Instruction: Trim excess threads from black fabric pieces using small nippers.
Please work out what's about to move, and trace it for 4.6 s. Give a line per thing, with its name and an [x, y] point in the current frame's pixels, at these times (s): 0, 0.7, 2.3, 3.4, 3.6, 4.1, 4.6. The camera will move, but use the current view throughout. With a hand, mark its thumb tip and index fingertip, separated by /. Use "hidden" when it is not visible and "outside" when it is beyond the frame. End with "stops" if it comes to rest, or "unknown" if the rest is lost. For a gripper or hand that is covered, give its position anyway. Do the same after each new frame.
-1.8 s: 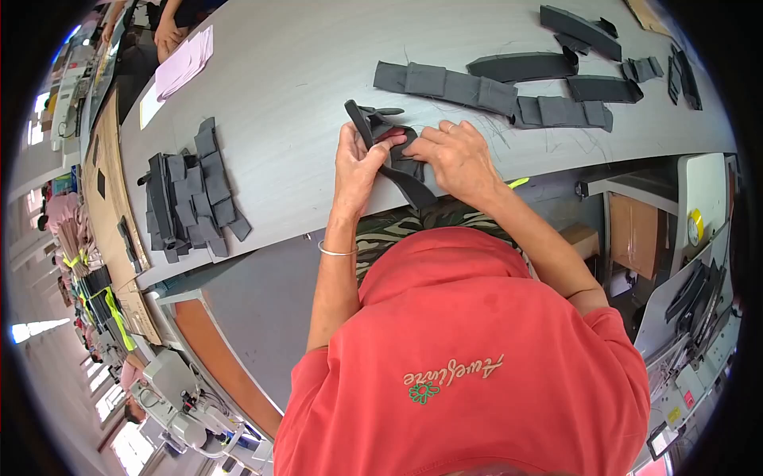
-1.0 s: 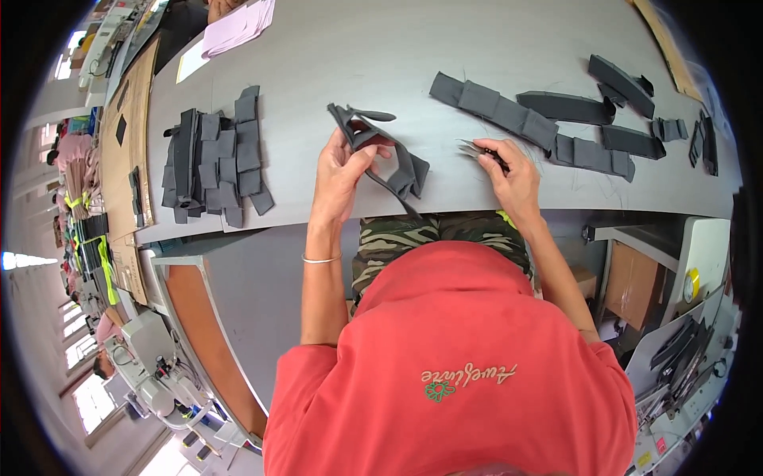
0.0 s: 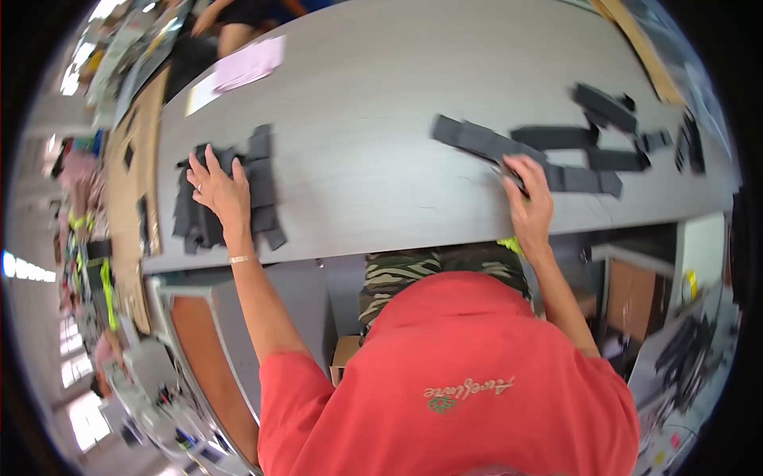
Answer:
small black thread nippers with neon yellow cord: [511, 177] [489, 181] [474, 172] [479, 150] [479, 152] [476, 157] [472, 163]
black fabric strap with grey pleated layer: [489, 144] [441, 162] [442, 166] [444, 179] [442, 181] [437, 181] [433, 181]
grey pleated fabric strip: [582, 181] [559, 184] [539, 179] [539, 179] [539, 179] hidden hidden
left hand: [240, 157]/[213, 148] [446, 160]/[455, 156] [435, 168]/[432, 162] [434, 170]/[434, 157] [433, 170]/[434, 158] [429, 171]/[431, 158] [423, 170]/[424, 156]
right hand: [503, 182]/[508, 160] [471, 179]/[467, 170] [462, 177]/[457, 158] [483, 157]/[476, 140] [485, 160]/[478, 144] [484, 164]/[478, 149] [483, 168]/[474, 154]

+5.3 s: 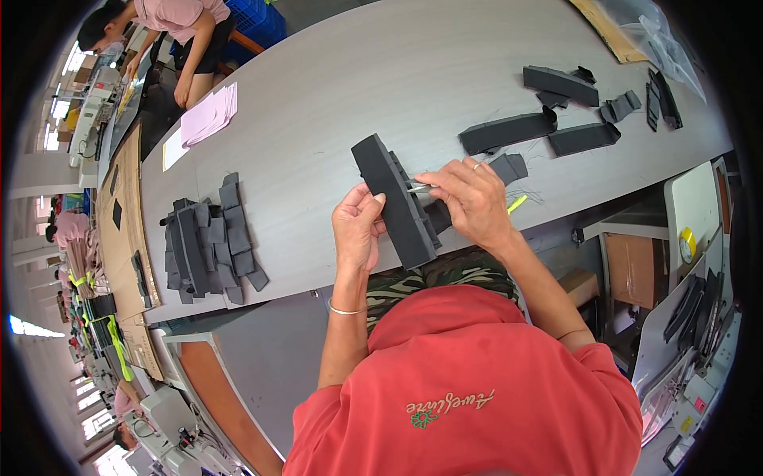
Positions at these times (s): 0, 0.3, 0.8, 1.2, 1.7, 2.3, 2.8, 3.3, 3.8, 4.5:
small black thread nippers with neon yellow cord: [424, 186] [426, 178] [424, 184] [427, 176] [435, 172] [429, 177] [425, 184] [421, 178] [429, 205] [457, 180]
black fabric strap with grey pleated layer: [395, 200] [401, 203] [397, 202] [407, 209] [407, 210] [408, 210] [413, 211] [417, 216] [389, 183] [392, 186]
left hand: [381, 194]/[381, 182] [385, 196]/[386, 184] [383, 195]/[383, 182] [391, 203]/[394, 190] [394, 203]/[397, 189] [396, 203]/[398, 188] [401, 206]/[404, 190] [407, 210]/[412, 194] [373, 190]/[365, 170] [379, 193]/[363, 171]
right hand: [438, 189]/[423, 177] [438, 181]/[426, 169] [437, 187]/[424, 174] [436, 181]/[428, 169] [444, 176]/[436, 168] [441, 178]/[432, 169] [432, 187]/[423, 177] [429, 179]/[424, 170] [436, 206]/[430, 198] [449, 185]/[442, 175]

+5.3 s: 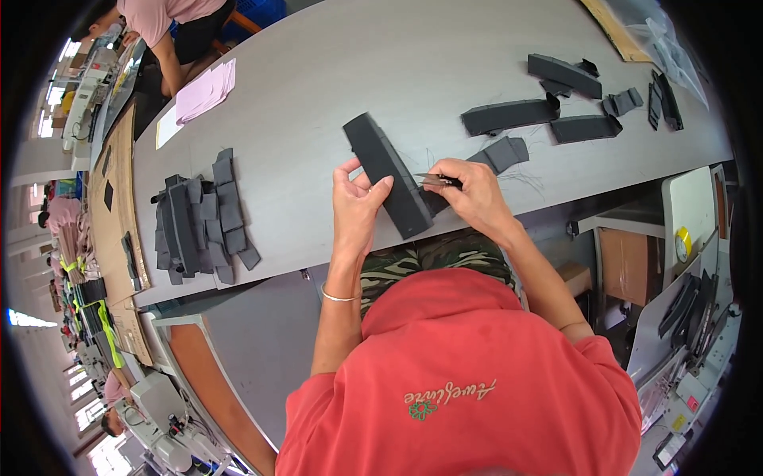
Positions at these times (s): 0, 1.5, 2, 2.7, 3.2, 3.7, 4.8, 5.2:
small black thread nippers with neon yellow cord: [440, 180] [451, 177] [429, 208] [430, 209] [461, 149] [483, 141] [460, 165] [475, 146]
black fabric strap with grey pleated layer: [389, 174] [396, 171] [383, 167] [385, 168] [406, 180] [430, 132] [348, 180] [336, 207]
grey pleated fabric strip: [480, 165] [480, 165] [480, 165] [480, 165] [480, 165] [480, 165] [480, 165] [506, 160]
left hand: [388, 178]/[366, 158] [385, 174]/[387, 163] [372, 173]/[365, 147] [374, 175]/[361, 145] [393, 197]/[387, 154] [359, 178]/[367, 169] [361, 224]/[346, 206] [356, 234]/[350, 215]
right hand: [435, 187]/[434, 184] [445, 184]/[441, 171] [438, 212]/[433, 200] [438, 208]/[433, 199] [440, 153]/[444, 121] [453, 142]/[454, 144] [435, 170]/[427, 153] [468, 159]/[462, 135]

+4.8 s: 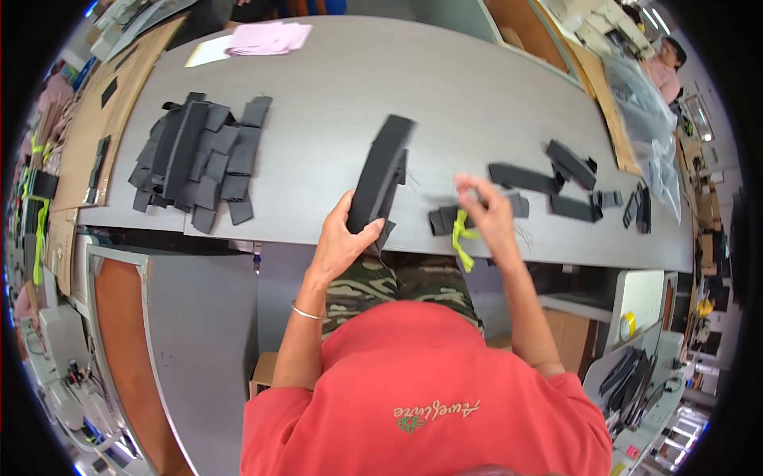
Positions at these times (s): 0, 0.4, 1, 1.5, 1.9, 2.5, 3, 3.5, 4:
small black thread nippers with neon yellow cord: [479, 202] [489, 194] [447, 237] [463, 248] [437, 243] [453, 262] [468, 223] [464, 210] [481, 201]
black fabric strap with grey pleated layer: [380, 178] [360, 198] [397, 209] [396, 208] [414, 221] [419, 224] [426, 233] [422, 228] [434, 228]
grey pleated fabric strip: [475, 215] [521, 205] stops
left hand: [377, 222]/[365, 202] [371, 230]/[366, 212] [396, 238]/[402, 210] [403, 232]/[405, 227] [416, 244]/[416, 241] [419, 254]/[409, 210] [404, 260]/[415, 239] [410, 242]/[405, 243] [421, 247]/[422, 228]
right hand: [457, 200]/[455, 183] [479, 203]/[483, 181] [433, 243]/[428, 223] [453, 255]/[450, 237] [440, 245]/[438, 234] [437, 259]/[438, 242] [451, 219]/[450, 220] [447, 209]/[445, 210] [462, 199]/[464, 188]

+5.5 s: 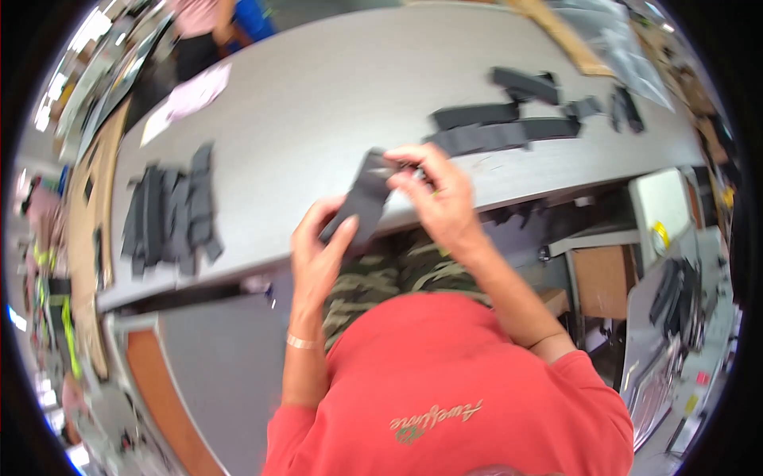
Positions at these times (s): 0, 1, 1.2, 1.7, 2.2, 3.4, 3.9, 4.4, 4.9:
small black thread nippers with neon yellow cord: [405, 170] [399, 187] [398, 192] [394, 202] [383, 225] [394, 234] [404, 185] [385, 185] [384, 193]
black fabric strap with grey pleated layer: [364, 200] [359, 188] [356, 189] [353, 193] [340, 194] [344, 202] [365, 254] [365, 257] [372, 263]
left hand: [353, 220]/[350, 209] [351, 206]/[350, 191] [348, 210]/[328, 181] [361, 205]/[347, 186] [337, 200]/[321, 190] [329, 203]/[318, 191] [360, 203]/[374, 193] [352, 201]/[365, 197] [358, 197]/[368, 197]
right hand: [389, 186]/[394, 155] [385, 190]/[375, 179] [384, 193]/[371, 182] [383, 205]/[369, 189] [390, 230]/[388, 218] [398, 222]/[387, 213] [383, 195]/[382, 190] [395, 186]/[387, 178] [389, 194]/[380, 186]

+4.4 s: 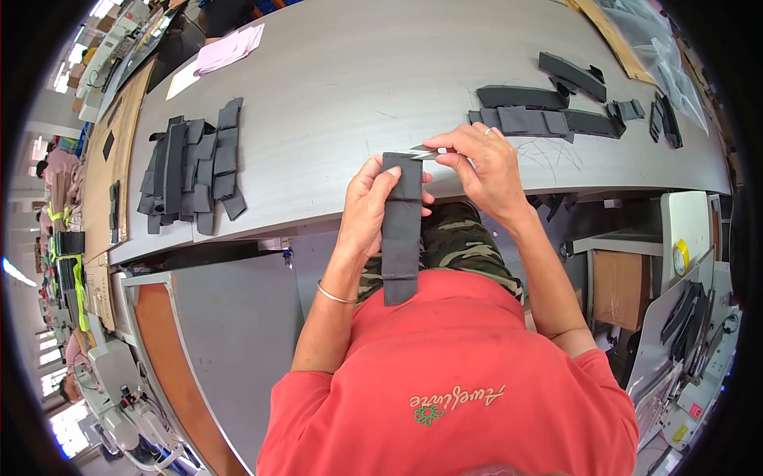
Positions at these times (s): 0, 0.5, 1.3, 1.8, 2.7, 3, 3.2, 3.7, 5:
small black thread nippers with neon yellow cord: [432, 152] [429, 161] [448, 162] [429, 174] [436, 186] [438, 180] [435, 180] [424, 202] [409, 207]
black fabric strap with grey pleated layer: [402, 225] [408, 232] [403, 236] [409, 240] [397, 242] [398, 241] [399, 241] [394, 245] [377, 230]
left hand: [395, 164]/[407, 163] [401, 162]/[411, 163] [398, 175]/[399, 151] [406, 180]/[404, 151] [384, 180]/[393, 169] [384, 179]/[394, 168] [386, 180]/[396, 169] [379, 183]/[391, 175] [357, 166]/[361, 175]
right hand: [441, 155]/[434, 146] [434, 163]/[426, 153] [451, 162]/[446, 153] [441, 168]/[434, 165] [440, 193]/[437, 179] [440, 189]/[435, 175] [438, 186]/[435, 174] [419, 201]/[415, 187] [411, 210]/[404, 199]

